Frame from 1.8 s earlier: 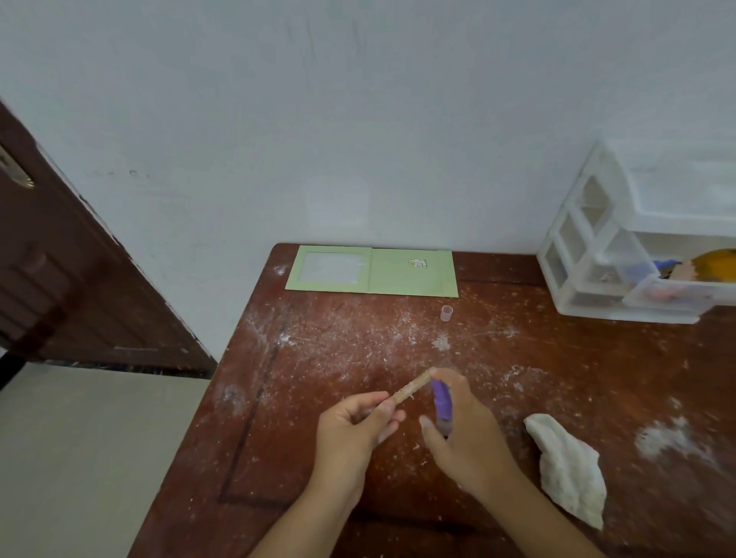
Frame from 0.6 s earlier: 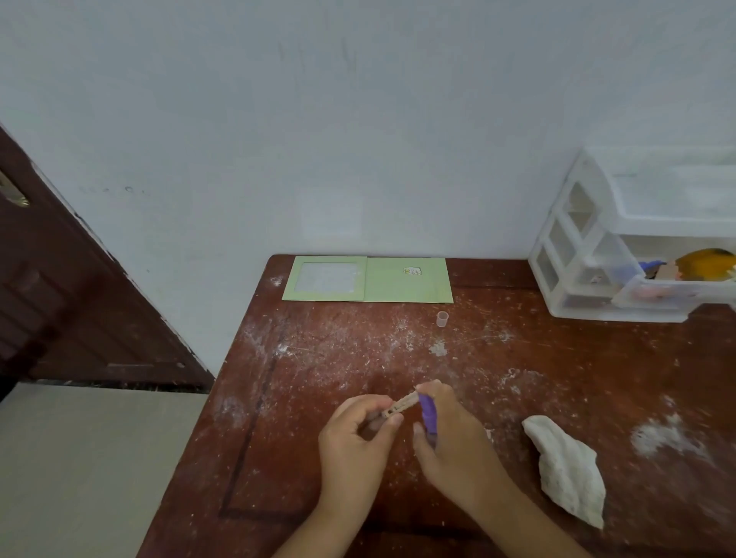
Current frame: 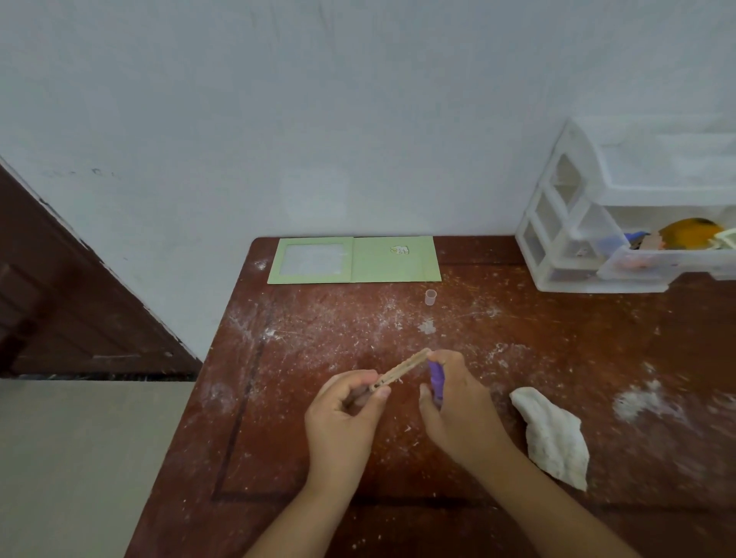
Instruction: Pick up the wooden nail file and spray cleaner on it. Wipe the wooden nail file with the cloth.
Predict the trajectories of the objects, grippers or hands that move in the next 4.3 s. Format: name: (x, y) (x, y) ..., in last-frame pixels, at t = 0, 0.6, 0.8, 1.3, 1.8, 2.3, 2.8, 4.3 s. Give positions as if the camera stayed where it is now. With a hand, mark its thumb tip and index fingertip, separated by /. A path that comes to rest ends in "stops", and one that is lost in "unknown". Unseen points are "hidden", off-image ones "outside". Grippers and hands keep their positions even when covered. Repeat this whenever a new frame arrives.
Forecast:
wooden nail file: (399, 370) (428, 377) (440, 376) (467, 401) (452, 404) (441, 414) hidden (442, 404)
small spray bottle with purple top: (438, 385) (498, 381) (588, 383) (677, 443) (667, 445) stops
white cloth: (554, 437) (554, 437) (554, 437) (554, 437) (526, 409) (467, 404) (456, 407) (463, 388)
left hand: (384, 389)/(385, 379) (408, 392)/(409, 380) (424, 394)/(424, 384) (447, 417)/(447, 412) (431, 416)/(433, 416) (434, 419)/(439, 426) (445, 422)/(456, 431) (436, 420)/(440, 399)
right hand: (413, 400)/(416, 361) (470, 376)/(484, 345) (548, 374)/(584, 335) (637, 419)/(702, 409) (528, 416)/(526, 400) (479, 396)/(461, 382) (471, 410)/(451, 392) (476, 387)/(457, 378)

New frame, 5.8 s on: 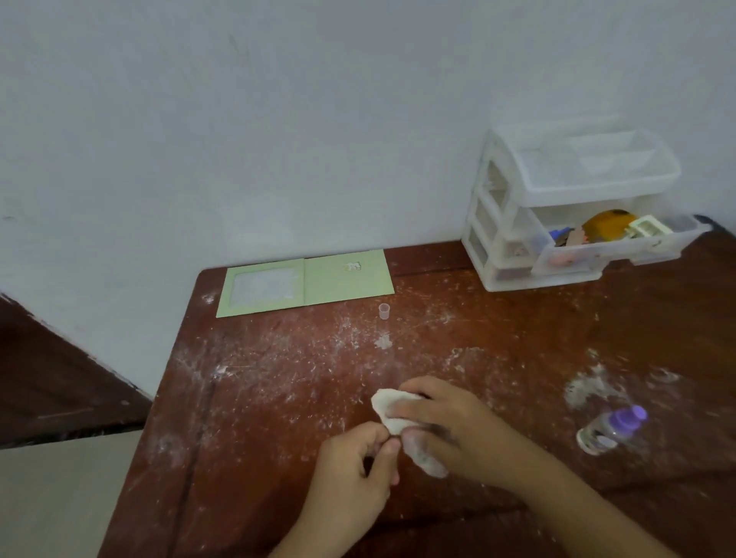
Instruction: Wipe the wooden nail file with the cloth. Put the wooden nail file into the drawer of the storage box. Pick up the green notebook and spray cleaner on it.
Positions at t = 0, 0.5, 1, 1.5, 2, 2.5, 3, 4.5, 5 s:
wooden nail file: hidden (419, 431) (395, 361) (568, 227) (611, 228) hidden hidden hidden hidden
small spray bottle with purple top: (609, 429) (609, 429) (609, 429) hidden hidden hidden hidden (387, 340) (335, 336)
white cloth: (405, 422) (431, 445) (464, 378) (477, 394) stops
clear plastic drawer with colorful items: (613, 239) (613, 239) (613, 239) (613, 239) (618, 229) (589, 210) (570, 216) stops
clear plastic drawer: hidden hidden hidden (611, 239) (611, 239) (611, 239) (589, 239) (564, 274) (564, 274)
left hand: (391, 433)/(402, 465) (412, 433)/(418, 461) (384, 366)/(396, 367) (564, 219)/(562, 217) (610, 212)/(553, 167) (527, 223)/(517, 196) (541, 205)/(522, 195) (269, 347)/(255, 328) (244, 313)/(244, 300)
right hand: (402, 427)/(375, 407) (430, 402)/(424, 393) (452, 381)/(455, 358) (641, 243)/(636, 236) (640, 233)/(655, 206) (608, 209)/(628, 189) (570, 238)/(583, 242) (367, 351)/(378, 307) (313, 339)/(332, 302)

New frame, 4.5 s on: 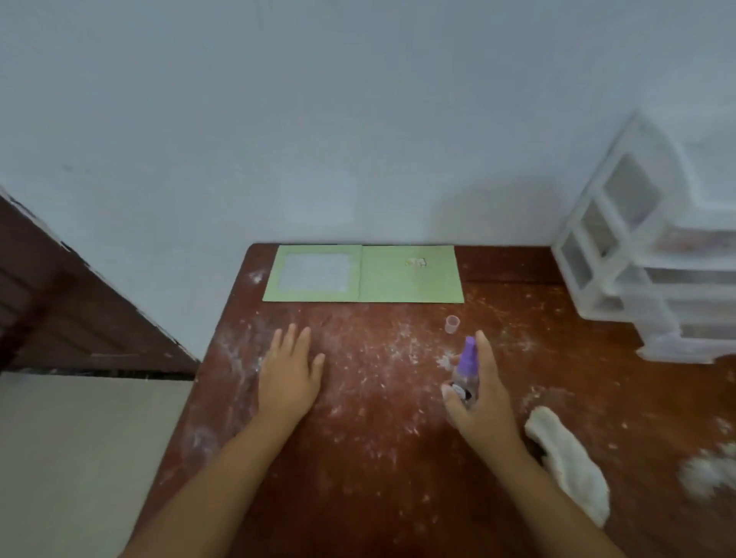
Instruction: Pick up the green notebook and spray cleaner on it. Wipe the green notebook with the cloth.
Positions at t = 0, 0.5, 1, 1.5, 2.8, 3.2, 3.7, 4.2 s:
small spray bottle with purple top: (466, 374) (395, 350) (323, 420) (316, 469) (269, 414) (288, 410) (456, 454) (511, 490)
green notebook: (362, 274) (358, 275) (302, 353) (299, 393) (311, 408) (311, 408) (302, 415) (308, 412)
left hand: (319, 350)/(305, 323) (294, 302)/(294, 285) (230, 438)/(239, 398) (230, 470)/(193, 402) (216, 467)/(189, 417) (216, 468)/(193, 418) (276, 461)/(261, 403) (364, 439)/(367, 401)
right hand: (437, 380)/(461, 333) (369, 349)/(396, 309) (306, 414)/(310, 365) (297, 463)/(299, 399) (258, 423)/(260, 388) (276, 418)/(280, 383) (419, 451)/(466, 394) (548, 510)/(566, 492)

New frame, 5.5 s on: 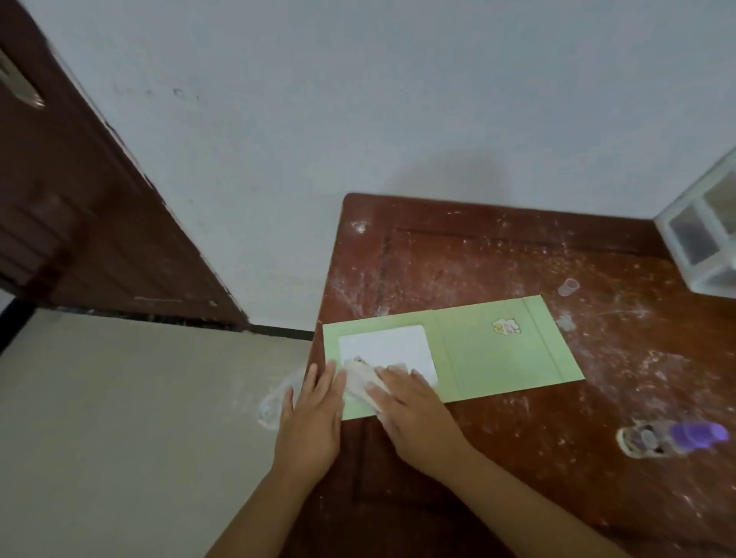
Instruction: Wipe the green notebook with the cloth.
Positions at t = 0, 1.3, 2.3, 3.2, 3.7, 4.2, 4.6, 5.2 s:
white cloth: (363, 384) (360, 366) (337, 384) (372, 407) (407, 397) (330, 372) (339, 399) (375, 383)
left hand: (335, 404)/(338, 357) (339, 417)/(339, 423) (326, 402)/(313, 380) (342, 377)/(334, 339) (340, 374)/(332, 337) (342, 402)/(320, 395) (340, 453)/(317, 417) (313, 397)/(342, 362)
right hand: (386, 408)/(371, 382) (376, 371)/(349, 358) (359, 404)/(341, 387) (398, 419)/(376, 404) (425, 404)/(408, 402) (347, 402)/(331, 385) (364, 420)/(344, 400) (393, 412)/(366, 380)

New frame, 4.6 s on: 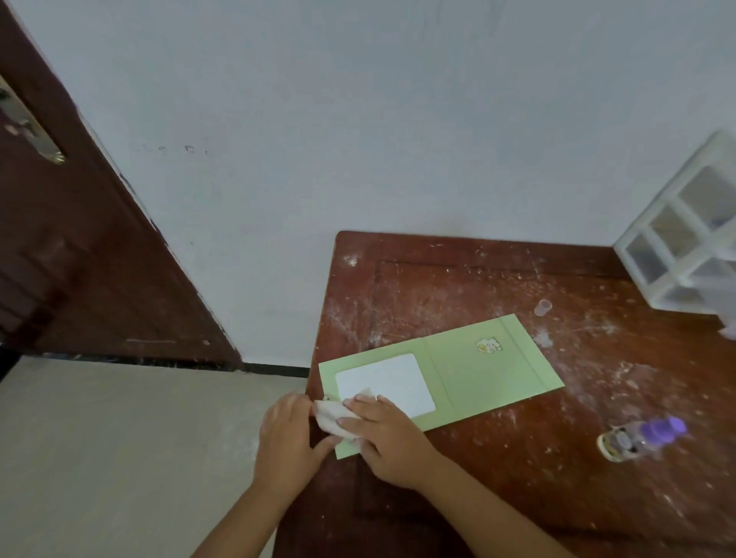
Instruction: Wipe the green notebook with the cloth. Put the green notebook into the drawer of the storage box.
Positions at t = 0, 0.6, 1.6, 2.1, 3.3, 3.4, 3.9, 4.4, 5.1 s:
white cloth: (337, 418) (371, 400) (445, 330) (458, 395) outside outside outside outside hidden
green notebook: (437, 381) (437, 381) (437, 381) (437, 381) (431, 376) (436, 380) (432, 381) (436, 379) (379, 392)
left hand: (340, 473)/(316, 438) (312, 418)/(339, 384) (359, 438)/(335, 384) (358, 440)/(338, 385) (388, 413)/(362, 375) (374, 424)/(335, 380) (370, 423)/(331, 385) (370, 419)/(334, 379) (346, 412)/(334, 410)
right hand: (362, 436)/(342, 420) (388, 427)/(362, 399) (451, 343)/(443, 316) (465, 418)/(451, 398) (514, 370)/(538, 351) (518, 368)/(549, 352) (530, 366)/(560, 359) (540, 334)/(545, 344) (421, 384)/(429, 381)

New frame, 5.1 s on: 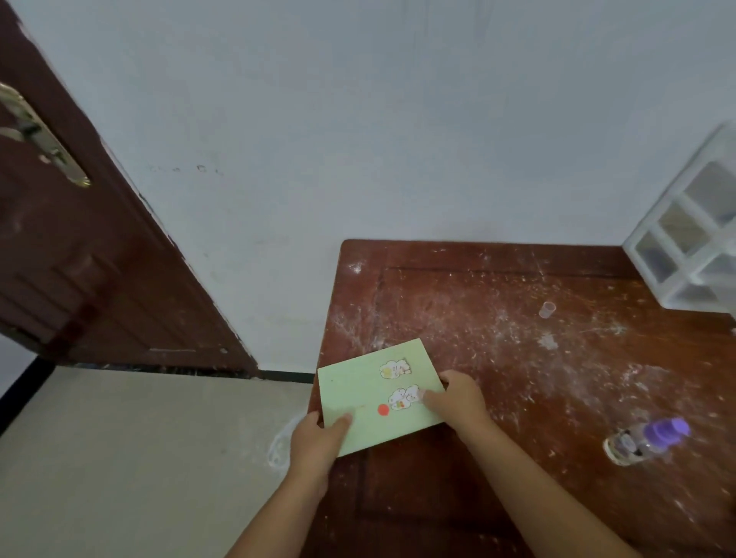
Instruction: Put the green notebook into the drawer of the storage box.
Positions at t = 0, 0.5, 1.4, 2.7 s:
green notebook: (381, 396) (527, 294) outside hidden
clear plastic drawer: (720, 290) (720, 290) outside outside
left hand: (348, 416)/(338, 414) (494, 323)/(482, 288) outside outside/(722, 246)
right hand: (422, 388)/(431, 384) (624, 301)/(618, 279) outside outside

